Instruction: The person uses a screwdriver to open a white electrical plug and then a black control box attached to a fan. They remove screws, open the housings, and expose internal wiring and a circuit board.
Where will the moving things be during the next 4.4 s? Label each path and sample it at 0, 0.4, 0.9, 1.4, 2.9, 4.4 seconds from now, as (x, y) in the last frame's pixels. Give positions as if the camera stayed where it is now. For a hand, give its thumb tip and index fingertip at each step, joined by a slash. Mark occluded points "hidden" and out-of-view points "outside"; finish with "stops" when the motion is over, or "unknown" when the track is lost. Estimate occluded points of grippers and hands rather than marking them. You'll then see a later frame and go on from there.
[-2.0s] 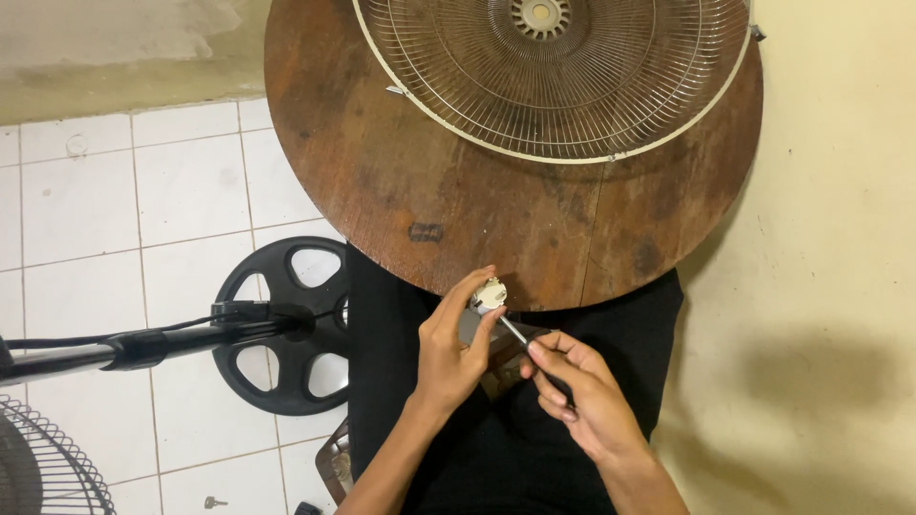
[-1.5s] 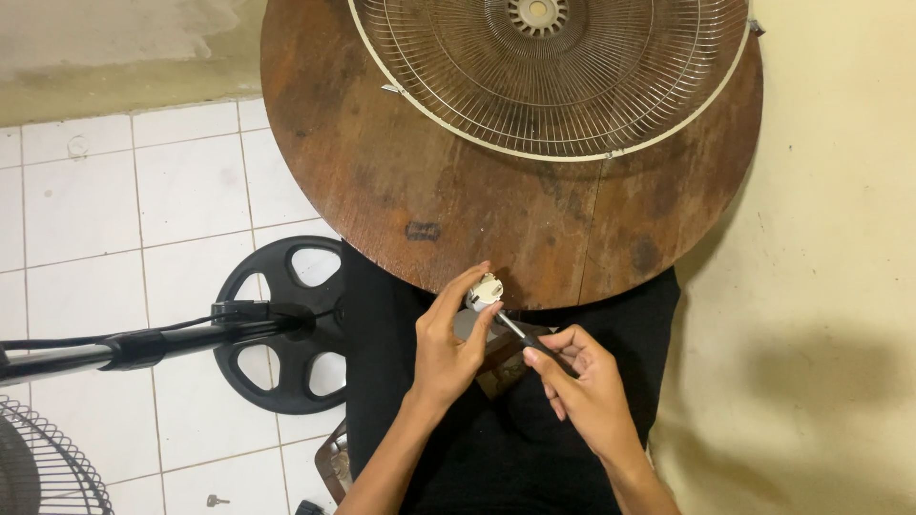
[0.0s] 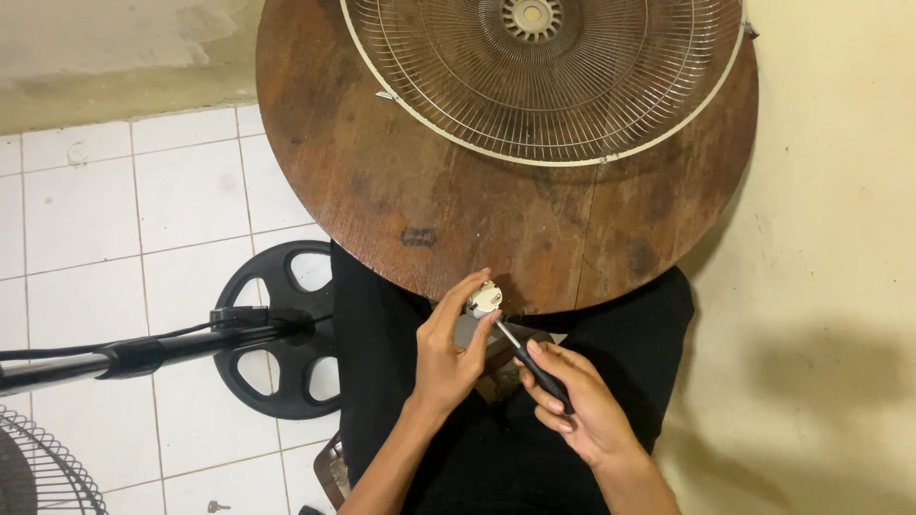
black-handled screwdriver: (535, 366) (534, 354) (534, 357) (539, 361) (547, 335) (580, 259)
black power cord: hidden hidden hidden hidden (506, 313) (526, 324)
left hand: (495, 314)/(485, 277) (496, 311)/(482, 275) (491, 308)/(481, 273) (507, 314)/(498, 277) (473, 262)/(496, 252) (477, 270)/(504, 268)
right hand: (538, 344)/(524, 361) (520, 363)/(529, 354) (534, 341)/(523, 346) (532, 360)/(515, 359) (554, 306)/(542, 321) (604, 244)/(573, 265)

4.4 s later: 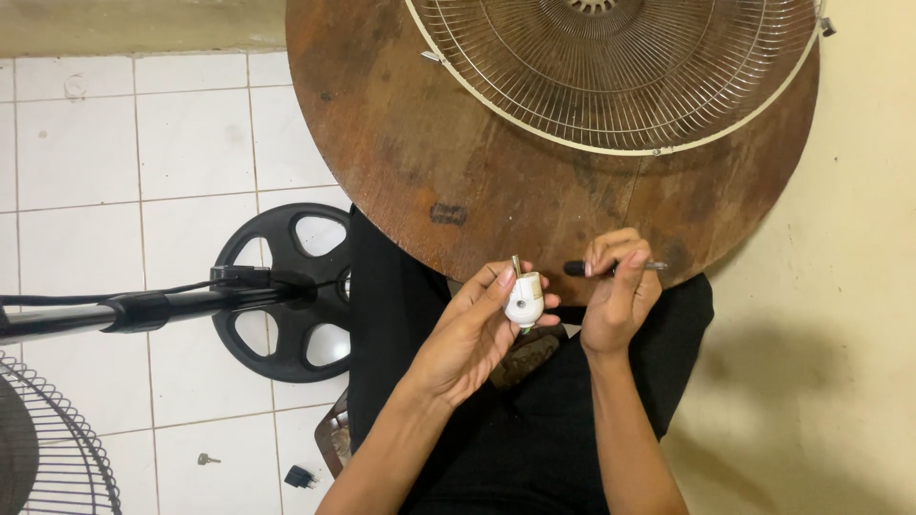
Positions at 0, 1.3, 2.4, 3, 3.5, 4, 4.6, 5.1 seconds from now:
white electrical plug: (525, 299) (518, 273) (515, 279) (543, 295) (616, 253) (717, 186) outside outside
black-handled screwdriver: (613, 266) (566, 292) (574, 299) (572, 324) (617, 317) (641, 340) (674, 371) (785, 421)
black power cord: (551, 330) hidden hidden (523, 332) (535, 310) (591, 286) (778, 344) (665, 338)
left hand: (505, 269)/(531, 268) (497, 257)/(521, 244) (516, 285)/(515, 254) (534, 307)/(530, 266) (523, 325)/(527, 310) (595, 326)/(602, 304) (594, 343)/(604, 312) (558, 353)/(563, 335)
right hand: (642, 254)/(603, 271) (518, 290)/(528, 259) (525, 306)/(536, 268) (531, 318)/(534, 286) (588, 308)/(577, 266) (520, 328)/(517, 323) (662, 343)/(646, 326) (842, 365)/(830, 348)

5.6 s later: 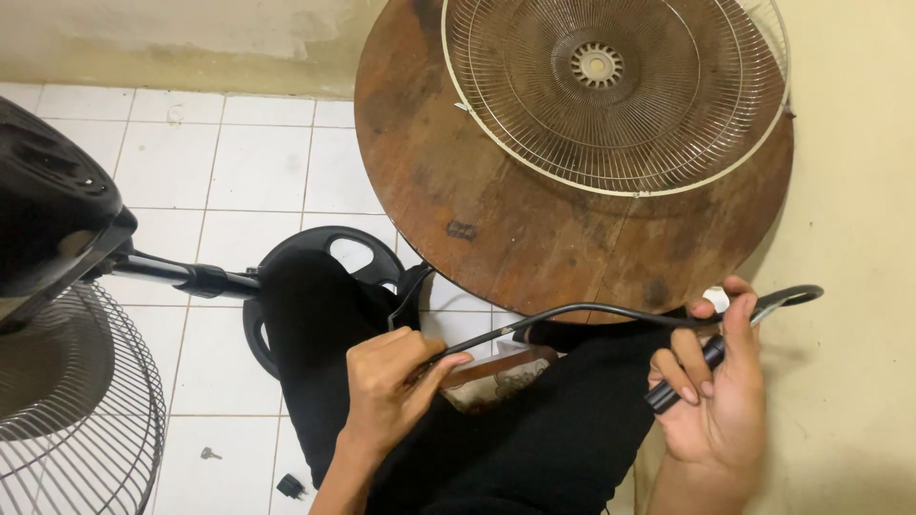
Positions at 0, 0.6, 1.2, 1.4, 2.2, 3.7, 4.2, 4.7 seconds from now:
black-handled screwdriver: (708, 355) (732, 383) (752, 381) (723, 367) (653, 364) (660, 367) (647, 366) (646, 373)
black power cord: (572, 308) (639, 369) (578, 317) (542, 320) (559, 325) (495, 272) (508, 225) (586, 211)
left hand: (466, 356)/(436, 358) (604, 390)/(572, 366) (434, 253)/(417, 262) (379, 249)/(363, 261) (489, 241)/(447, 293) (364, 195)/(346, 190) (353, 88)/(349, 83) (508, 44)/(493, 33)
right hand: (755, 304)/(732, 285) (759, 334)/(750, 316) (799, 338)/(787, 327) (748, 326)/(741, 312) (679, 320)/(654, 313) (679, 332)/(678, 322) (668, 327)/(658, 321) (674, 330)/(639, 325)

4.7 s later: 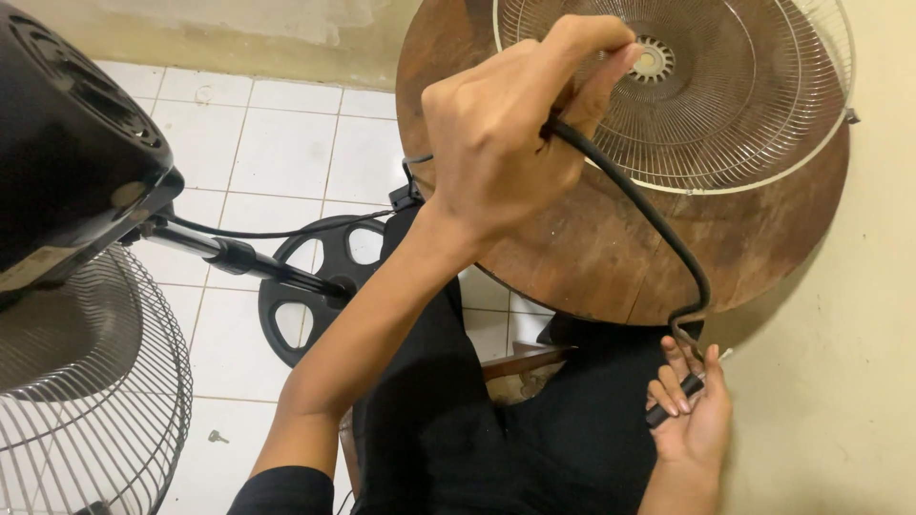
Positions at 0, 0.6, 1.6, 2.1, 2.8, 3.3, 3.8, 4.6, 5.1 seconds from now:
black-handled screwdriver: (687, 389) (750, 396) (829, 433) (825, 453) (762, 455) (728, 478) (614, 302) (648, 278) (602, 257)
black power cord: (655, 222) (731, 307) (637, 284) (720, 284) (664, 317) (615, 360) (589, 278) (635, 327) (635, 327)
black control box: (405, 199) (433, 205) hidden hidden (522, 162) (521, 214) (537, 205) (537, 205) (546, 214)
left hand: (639, 47)/(628, 34) (748, 231)/(726, 219) (403, 175)/(405, 202) (575, 155)/(556, 199) (593, 167)/(574, 200) (637, 340)/(602, 330) (576, 334)/(578, 279) (559, 281)/(545, 258) (529, 229)/(530, 189)
right hand: (720, 348)/(682, 339) (711, 361)/(750, 331) (889, 393)/(826, 416) (895, 420)/(831, 402) (807, 421)/(767, 405) (722, 434)/(716, 430) (604, 323)/(606, 282) (693, 281)/(686, 285) (615, 257)/(623, 258)

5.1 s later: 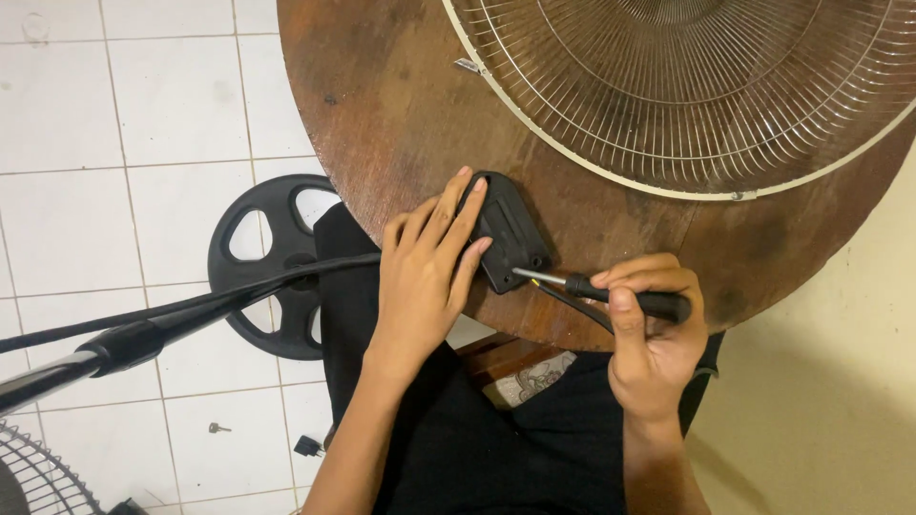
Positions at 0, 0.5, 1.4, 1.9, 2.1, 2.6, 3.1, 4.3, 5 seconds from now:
black-handled screwdriver: (594, 289) (547, 315) hidden hidden hidden hidden hidden (523, 319) (549, 336)
black control box: (507, 232) (497, 242) (485, 244) (483, 251) (486, 246) (476, 243) (487, 237) (497, 268) (519, 267)
left hand: (484, 241)/(478, 182) (474, 246)/(470, 193) (461, 242)/(461, 186) (458, 244)/(458, 190) (458, 242)/(459, 191) (512, 295)/(515, 267) (509, 309)/(505, 273) (507, 314)/(507, 288) (513, 338)/(520, 280)
right hand: (614, 291)/(624, 288) (529, 354)/(544, 310) (515, 334)/(515, 290) (520, 324)/(541, 281) (527, 337)/(523, 310) (494, 299)/(530, 258) (509, 253)/(534, 300) (515, 337)/(519, 302) (512, 346)/(520, 314)

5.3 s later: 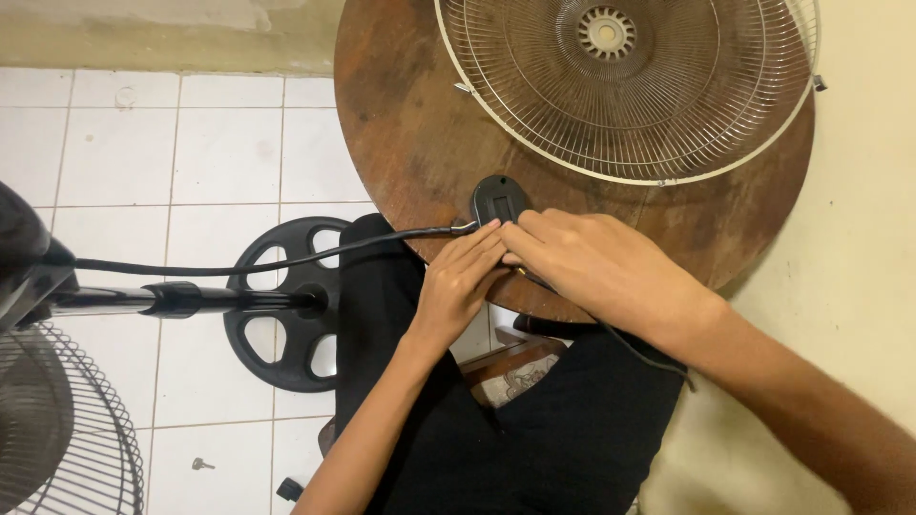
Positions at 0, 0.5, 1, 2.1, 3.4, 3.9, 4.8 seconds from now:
black control box: (501, 213) (491, 212) (488, 211) (484, 216) (481, 216) (480, 210) (488, 214)
right hand: (514, 273)/(522, 242) (513, 260)/(542, 232) (504, 250)/(543, 236) (500, 252)/(546, 222) (493, 263)/(529, 228) (495, 275)/(479, 245) (496, 259)/(522, 245)

